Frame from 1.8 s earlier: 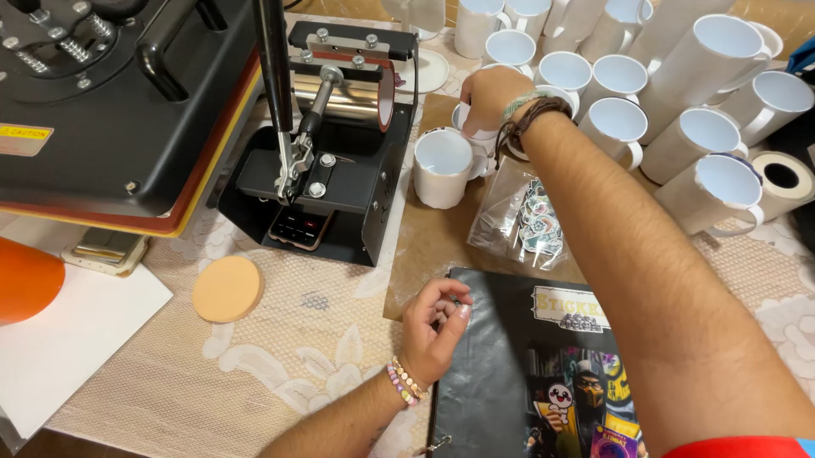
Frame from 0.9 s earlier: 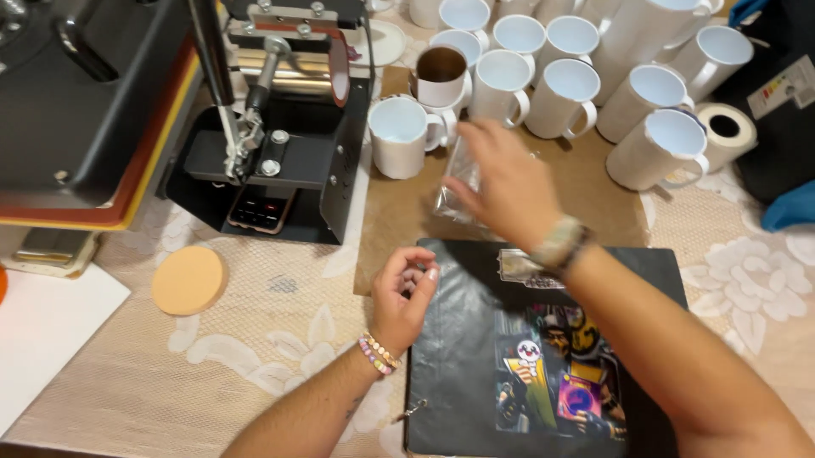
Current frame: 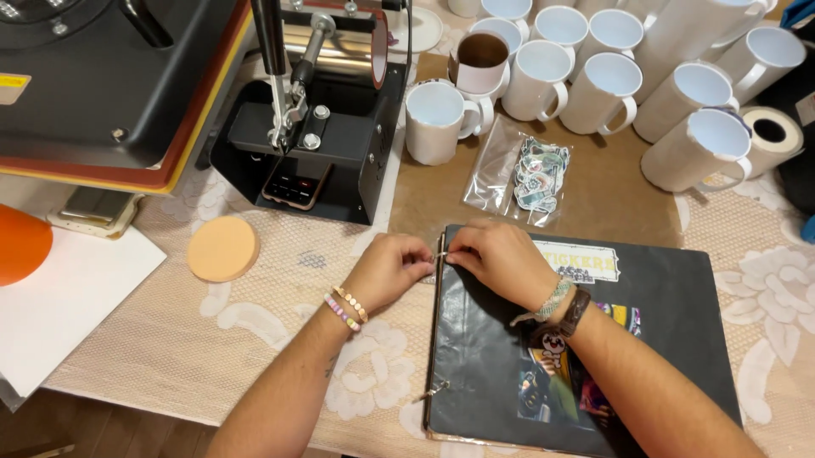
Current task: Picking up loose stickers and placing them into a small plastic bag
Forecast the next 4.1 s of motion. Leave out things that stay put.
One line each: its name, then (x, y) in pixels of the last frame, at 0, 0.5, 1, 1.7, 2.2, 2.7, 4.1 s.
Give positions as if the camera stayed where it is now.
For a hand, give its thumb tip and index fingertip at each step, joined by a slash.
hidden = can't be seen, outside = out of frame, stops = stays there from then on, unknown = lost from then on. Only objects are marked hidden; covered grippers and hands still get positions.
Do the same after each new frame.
left hand: (430, 269)/(433, 263) (433, 267)/(439, 258) (437, 262)/(436, 260) (441, 255)/(444, 254) (440, 260)/(448, 242) (440, 261)/(439, 261) (433, 268)/(432, 264)

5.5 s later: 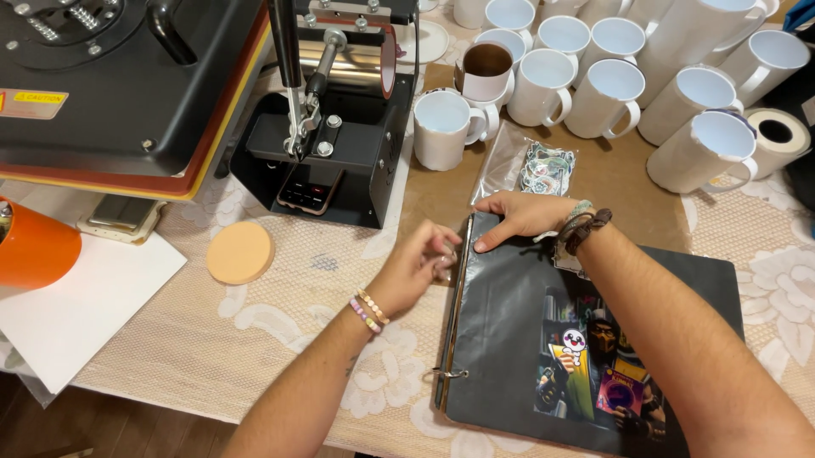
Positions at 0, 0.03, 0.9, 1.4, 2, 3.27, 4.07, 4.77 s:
metal binder ring: (447, 265) (446, 268) (449, 247) (508, 289) (559, 320) outside hidden hidden
left hand: (447, 259)/(441, 253) (451, 264)/(447, 252) (444, 244)/(438, 237) (489, 277)/(487, 266) (534, 316)/(556, 307) (475, 294)/(463, 230) (474, 284)/(465, 284) (440, 380)/(438, 383)
right hand: (475, 252)/(466, 238) (475, 252)/(465, 238) (457, 250)/(449, 206) (538, 299)/(532, 297) (572, 330)/(576, 332) outside (748, 180)/(744, 180) (457, 383)/(464, 378)

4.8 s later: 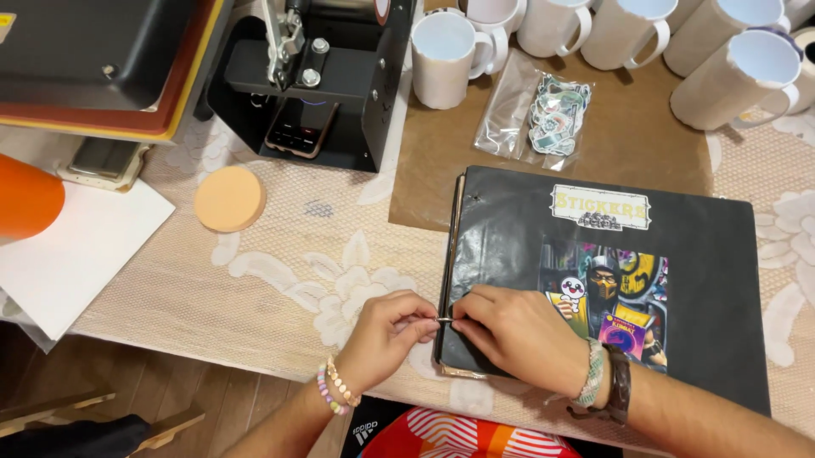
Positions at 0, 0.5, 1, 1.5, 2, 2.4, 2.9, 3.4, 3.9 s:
metal binder ring: (446, 319) (458, 315) (459, 314) (446, 316) (441, 314) (440, 313) (427, 309) (424, 307) (430, 293)
left hand: (438, 323)/(436, 326) (431, 325)/(444, 319) (438, 323)/(444, 319) (434, 321)/(435, 324) (425, 314)/(435, 317) (429, 317)/(433, 316) (417, 315)/(426, 311) (422, 315)/(417, 313) (414, 310)/(426, 274)
right hand: (455, 325)/(462, 321) (462, 323)/(479, 324) (466, 321)/(480, 320) (462, 319)/(466, 316) (456, 320)/(461, 316) (451, 317)/(465, 317) (455, 306)/(458, 298) (460, 321)/(437, 296) (457, 313)/(440, 285)

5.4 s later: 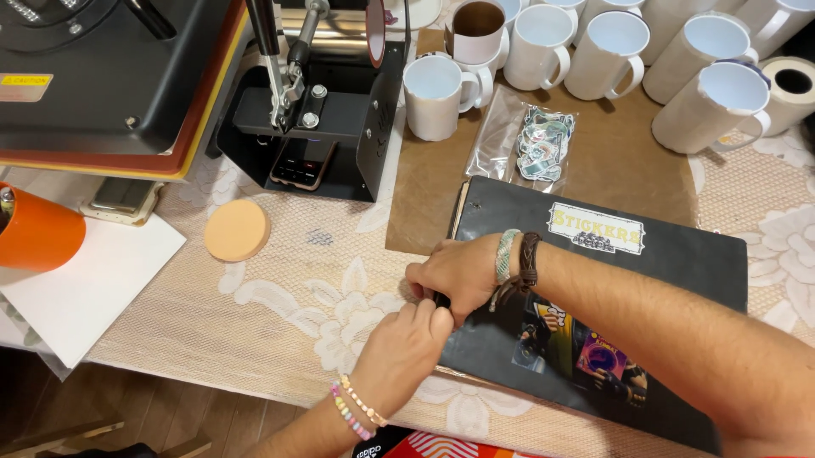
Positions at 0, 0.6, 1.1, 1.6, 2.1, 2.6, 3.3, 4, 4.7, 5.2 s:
black sticker album cover: (592, 309) (588, 309) (590, 308) (590, 308) (590, 308) (590, 308) (590, 308) (559, 313) (584, 315) (601, 323)
metal binder ring: hidden hidden (412, 293) (544, 292) (593, 268) (600, 278) (619, 277) hidden hidden hidden
left hand: (433, 328)/(435, 334) (414, 325)/(416, 325) (431, 301)/(413, 300) (551, 310)/(538, 288) (568, 263)/(575, 255) (554, 284)/(589, 272) (580, 322)/(607, 265) (423, 303)/(416, 270) (478, 291)/(473, 275) (508, 344)/(473, 274)
right hand: (455, 328)/(421, 299) (453, 333)/(418, 294) (431, 293)/(434, 285) (579, 295)/(574, 294) (612, 273)/(610, 276) (615, 297)/(618, 292) (663, 271)/(670, 280) outside (761, 335)/(746, 310) (787, 342)/(768, 311)

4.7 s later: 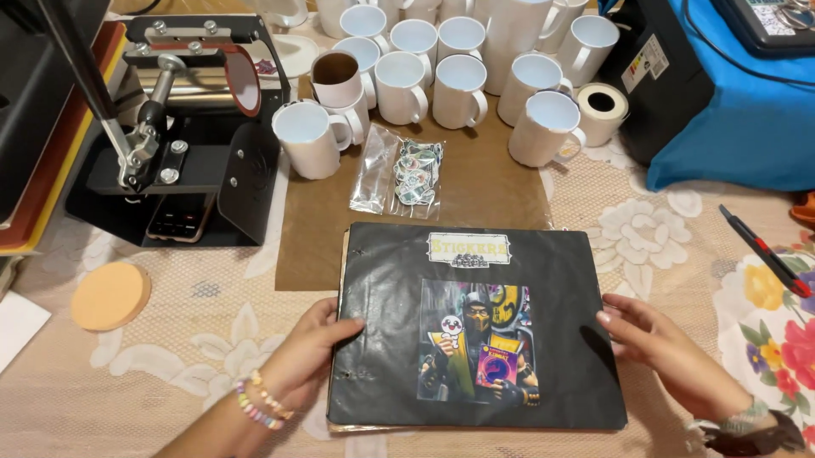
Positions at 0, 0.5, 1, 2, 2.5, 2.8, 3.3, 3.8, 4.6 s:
black sticker album cover: (474, 326) (485, 331) (505, 322) (218, 442) outside (126, 457) (127, 443) (184, 349) (172, 333)
round peach sponge: (111, 296) (111, 296) (111, 296) (111, 296) (111, 296) (104, 296) (113, 272) (278, 178) (513, 214)
left hand: (364, 321)/(363, 304) (401, 367)/(360, 304) (408, 387)/(383, 313) unknown

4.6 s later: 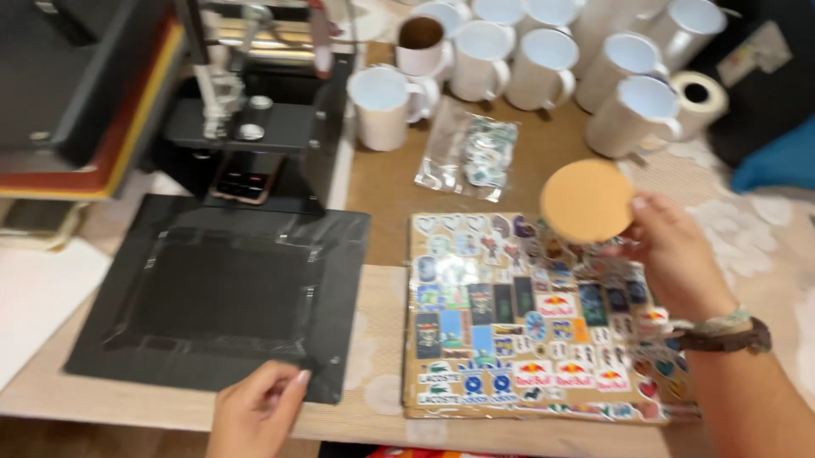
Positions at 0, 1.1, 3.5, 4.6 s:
round peach sponge: (587, 201) (739, 236) stops
brown sticker-covered page: (541, 318) (540, 303) (221, 300) (234, 301)
left hand: (304, 378)/(300, 390) (519, 398)/(518, 355) (181, 363)/(195, 343) (448, 371)/(405, 302)
right hand: (635, 205)/(626, 207) (695, 404)/(663, 367) unknown

